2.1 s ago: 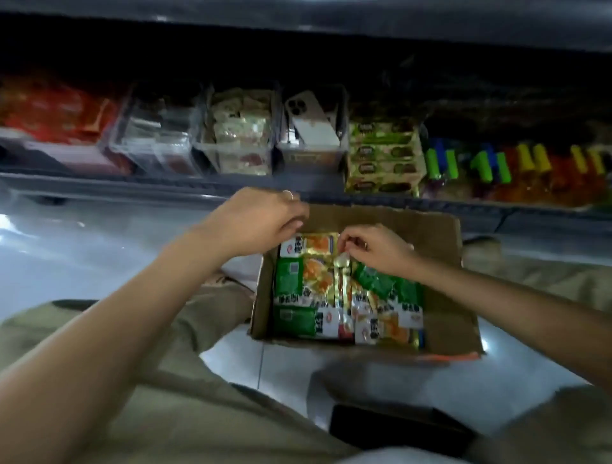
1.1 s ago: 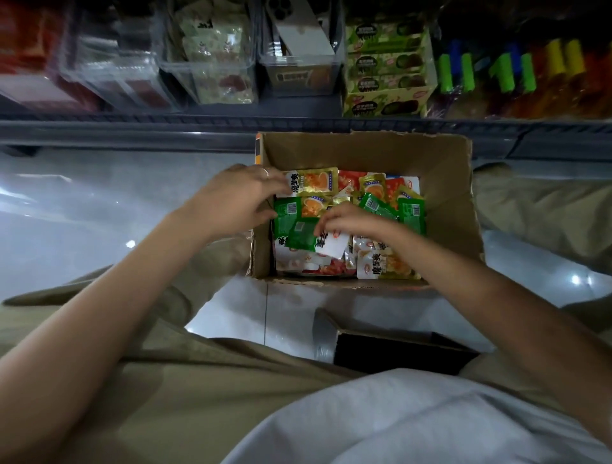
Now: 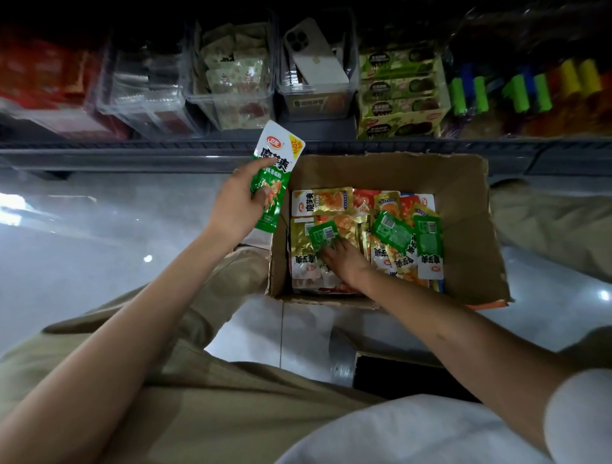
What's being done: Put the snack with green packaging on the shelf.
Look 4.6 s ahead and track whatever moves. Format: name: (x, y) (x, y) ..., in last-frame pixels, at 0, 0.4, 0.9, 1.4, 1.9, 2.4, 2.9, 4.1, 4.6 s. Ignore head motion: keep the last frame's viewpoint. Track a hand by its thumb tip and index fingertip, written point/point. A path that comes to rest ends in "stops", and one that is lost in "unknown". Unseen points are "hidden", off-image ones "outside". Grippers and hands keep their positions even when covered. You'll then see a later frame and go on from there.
green snack packet: (273, 177) (280, 186) (349, 159) (390, 89) outside outside hidden hidden hidden
green snack packet: (323, 236) (334, 243) (330, 199) (381, 124) (413, 85) outside outside outside outside
left hand: (264, 185)/(273, 155) (270, 191)/(280, 163) (362, 195)/(347, 172) (383, 133)/(378, 5) (409, 94)/outside outside outside outside outside
right hand: (345, 268)/(315, 246) (349, 257)/(332, 248) (349, 166)/(363, 171) (406, 56)/(407, 35) outside outside outside outside outside

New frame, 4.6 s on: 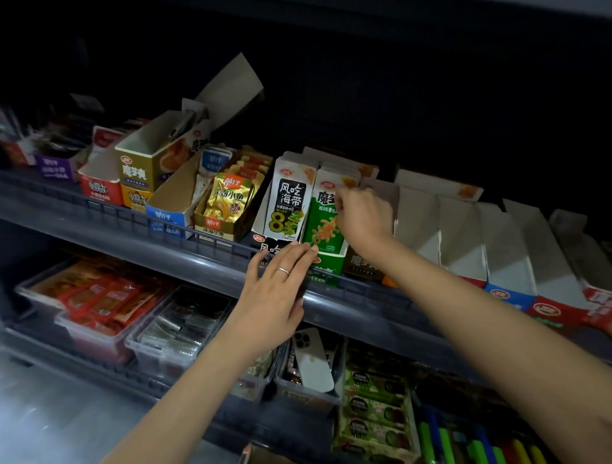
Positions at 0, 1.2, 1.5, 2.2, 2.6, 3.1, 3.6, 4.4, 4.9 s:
left hand: (298, 303)/(313, 249) (350, 374)/(366, 357) outside outside outside outside outside outside outside
right hand: (350, 205)/(340, 200) (385, 307)/(370, 316) outside outside outside outside outside outside outside

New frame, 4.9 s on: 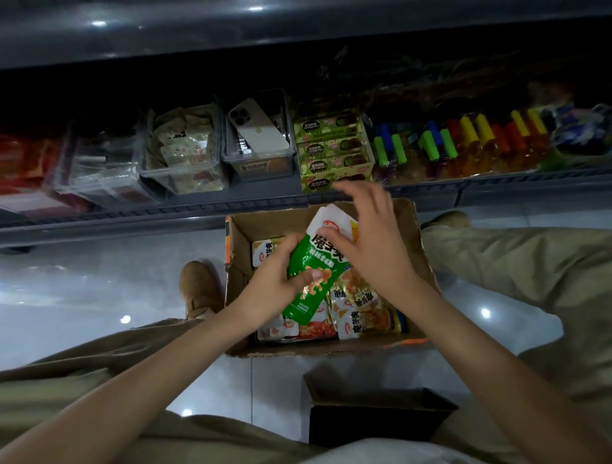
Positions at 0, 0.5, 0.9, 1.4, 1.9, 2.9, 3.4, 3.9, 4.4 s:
green snack packet: (310, 256) (301, 122) outside outside outside outside hidden hidden hidden
green snack packet: (318, 265) (310, 124) outside outside outside outside outside stops
left hand: (323, 269)/(319, 242) (302, 142)/(290, 62) outside outside outside outside outside outside outside
right hand: (322, 225)/(334, 186) (304, 120)/(313, 91) outside outside outside outside outside outside outside

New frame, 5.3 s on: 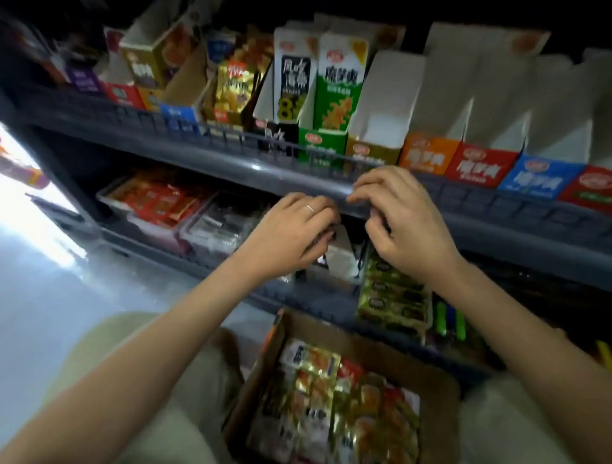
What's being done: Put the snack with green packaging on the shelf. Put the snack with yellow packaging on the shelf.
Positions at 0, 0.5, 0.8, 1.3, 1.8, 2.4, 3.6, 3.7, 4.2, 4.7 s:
yellow snack packet: (319, 402) (319, 402) (319, 402) (314, 413) (303, 388) (263, 357) (327, 310) (340, 296) (378, 234) (396, 234)
yellow snack packet: (311, 359) (311, 359) (311, 359) (311, 359) (311, 359) (307, 365) (336, 345) (345, 328) (398, 256) (406, 238)
left hand: (329, 228)/(329, 219) (274, 423)/(286, 413) (272, 395)/(280, 389) (275, 402)/(284, 398) (287, 444)/(300, 383) (246, 368)/(257, 330) (337, 339)/(336, 323) (352, 330)/(350, 317) (388, 287)/(401, 255) (396, 251)/(397, 184)
right hand: (374, 208)/(353, 194) (339, 439)/(328, 442) (317, 461)/(331, 435) (323, 448)/(314, 419) (317, 382)/(316, 390) (315, 396)/(311, 359) (332, 357)/(337, 348) (337, 354)/(342, 342) (390, 274)/(422, 244) (400, 235)/(420, 203)

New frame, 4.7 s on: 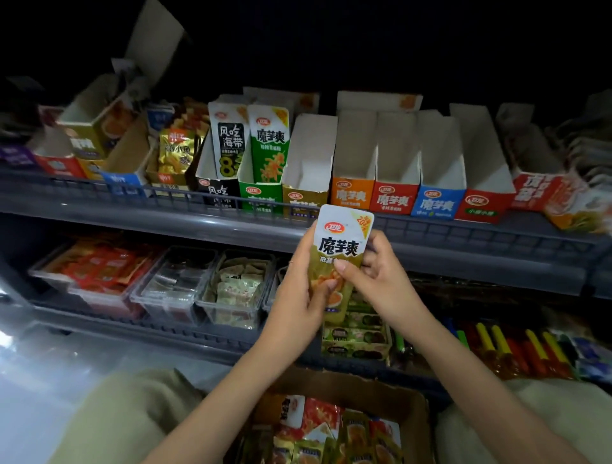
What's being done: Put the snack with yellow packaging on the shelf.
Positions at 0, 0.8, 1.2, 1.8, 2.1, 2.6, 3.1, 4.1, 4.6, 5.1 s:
yellow snack packet: (338, 260) (336, 87) (316, 123) (310, 140) (310, 145) (310, 142) (313, 137) hidden hidden hidden
yellow snack packet: (339, 263) (334, 86) (311, 123) (306, 141) (306, 143) (306, 141) (309, 137) (303, 135) stops
left hand: (334, 276)/(323, 220) (302, 219)/(295, 189) (294, 221)/(297, 191) (294, 207)/(300, 175) (295, 209)/(299, 177) (295, 208)/(299, 176) (296, 207)/(301, 178) (300, 259)/(310, 258) outside (240, 441)/(252, 434)
right hand: (334, 262)/(346, 232) (340, 93)/(357, 67) (313, 126)/(324, 101) (323, 133)/(324, 112) (325, 129)/(317, 101) (340, 137)/(332, 106) (319, 143)/(317, 125) (324, 202)/(322, 209) outside outside/(290, 457)

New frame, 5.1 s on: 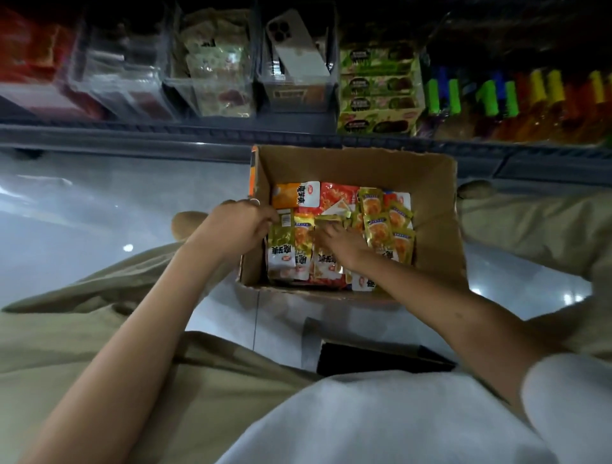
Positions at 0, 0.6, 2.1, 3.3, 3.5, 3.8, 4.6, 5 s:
yellow snack packet: (328, 247) (317, 192) (305, 171) outside hidden hidden outside outside
yellow snack packet: (303, 246) hidden (329, 199) hidden hidden hidden outside outside
left hand: (270, 215)/(280, 209) (291, 235)/(296, 223) (324, 198)/(317, 184) unknown
right hand: (343, 250)/(315, 228) (323, 195)/(321, 194) (332, 185)/(331, 178) unknown

